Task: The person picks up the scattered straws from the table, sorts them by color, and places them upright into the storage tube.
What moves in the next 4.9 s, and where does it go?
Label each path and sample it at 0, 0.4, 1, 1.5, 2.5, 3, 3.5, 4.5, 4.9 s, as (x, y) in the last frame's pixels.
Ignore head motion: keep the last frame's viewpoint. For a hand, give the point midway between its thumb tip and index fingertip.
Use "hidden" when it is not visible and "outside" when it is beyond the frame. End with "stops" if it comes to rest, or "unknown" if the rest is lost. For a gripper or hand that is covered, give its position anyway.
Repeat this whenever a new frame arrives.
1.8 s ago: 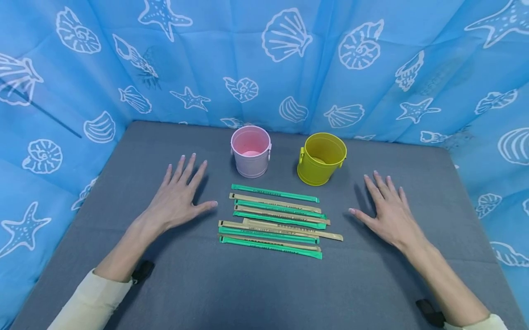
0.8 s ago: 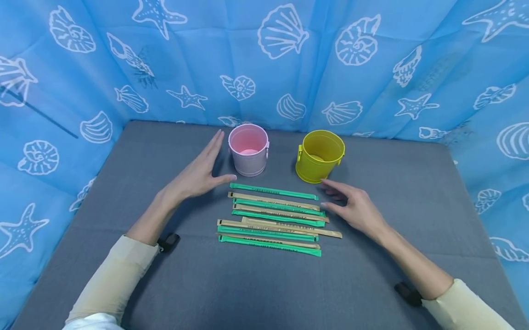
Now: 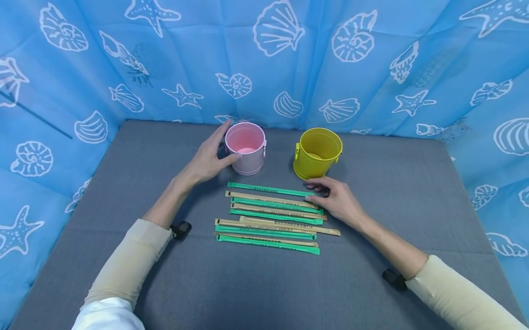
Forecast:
green wrapped straw: (271, 190) (271, 190) (272, 190) (275, 188) (301, 159) (300, 138) (289, 137) (270, 130) (267, 132)
right hand: (311, 191) (306, 193) (303, 195) (307, 194) (341, 157) (336, 134) (320, 130) (296, 119) (292, 117)

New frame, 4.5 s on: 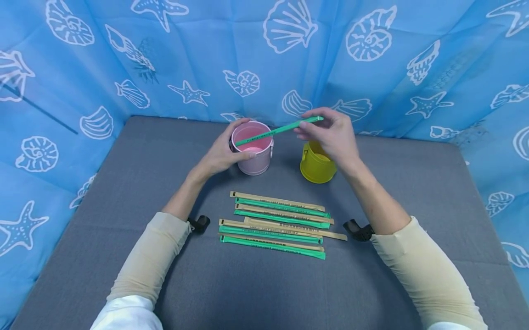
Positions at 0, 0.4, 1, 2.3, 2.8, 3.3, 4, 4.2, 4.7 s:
right hand: (306, 120) (302, 117) (289, 122) (321, 119) (334, 132) (339, 153) (342, 180) (339, 186) (334, 200)

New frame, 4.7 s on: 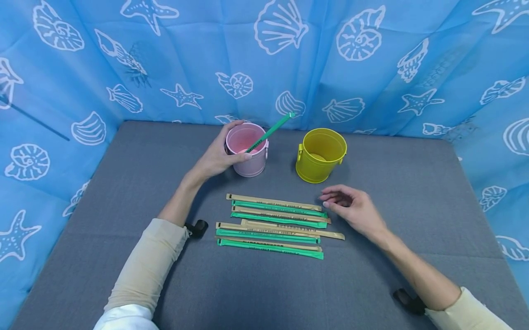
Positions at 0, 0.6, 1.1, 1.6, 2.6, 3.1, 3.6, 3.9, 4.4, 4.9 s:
green wrapped straw: (279, 208) (279, 208) (279, 208) (279, 209) (284, 195) (286, 190) (289, 179) (291, 167) (290, 146) (291, 134)
right hand: (329, 200) (322, 211) (319, 214) (316, 215) (326, 203) (333, 191) (334, 174) (336, 163) (336, 143) (331, 130)

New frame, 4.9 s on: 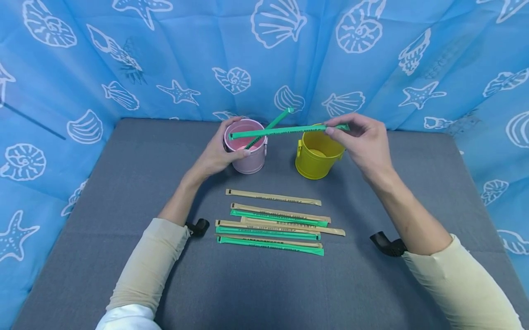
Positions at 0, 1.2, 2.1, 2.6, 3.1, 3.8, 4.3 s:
green wrapped straw: (289, 130) (272, 131) (267, 125) stops
right hand: (331, 126) (297, 120) (282, 110) (285, 111) (298, 115) (313, 131) (326, 145)

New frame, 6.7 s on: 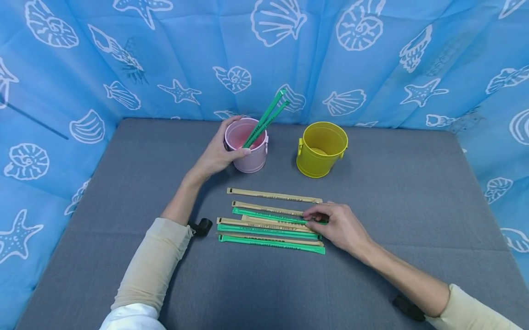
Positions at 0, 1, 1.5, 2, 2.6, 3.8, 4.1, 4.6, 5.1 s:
green wrapped straw: (279, 218) (281, 215) (281, 211) (280, 198) (289, 167) (295, 131) (290, 132) (278, 133) (270, 123)
right hand: (310, 222) (312, 217) (311, 212) (316, 199) (330, 177) (329, 126) (319, 126) (301, 126) (294, 110)

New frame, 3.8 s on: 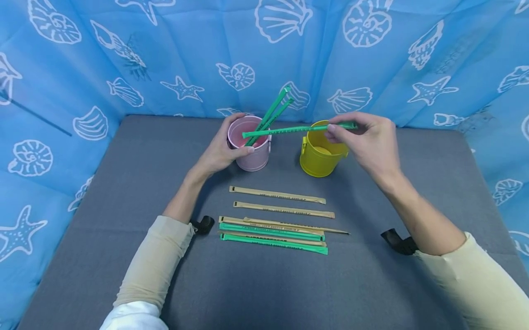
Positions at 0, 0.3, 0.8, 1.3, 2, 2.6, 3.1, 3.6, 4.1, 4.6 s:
green wrapped straw: (299, 129) (294, 130) (281, 132) (274, 121) stops
right hand: (334, 125) (323, 125) (305, 125) (298, 108) (288, 108) (296, 108) (307, 119) (317, 135) (326, 158) (328, 175)

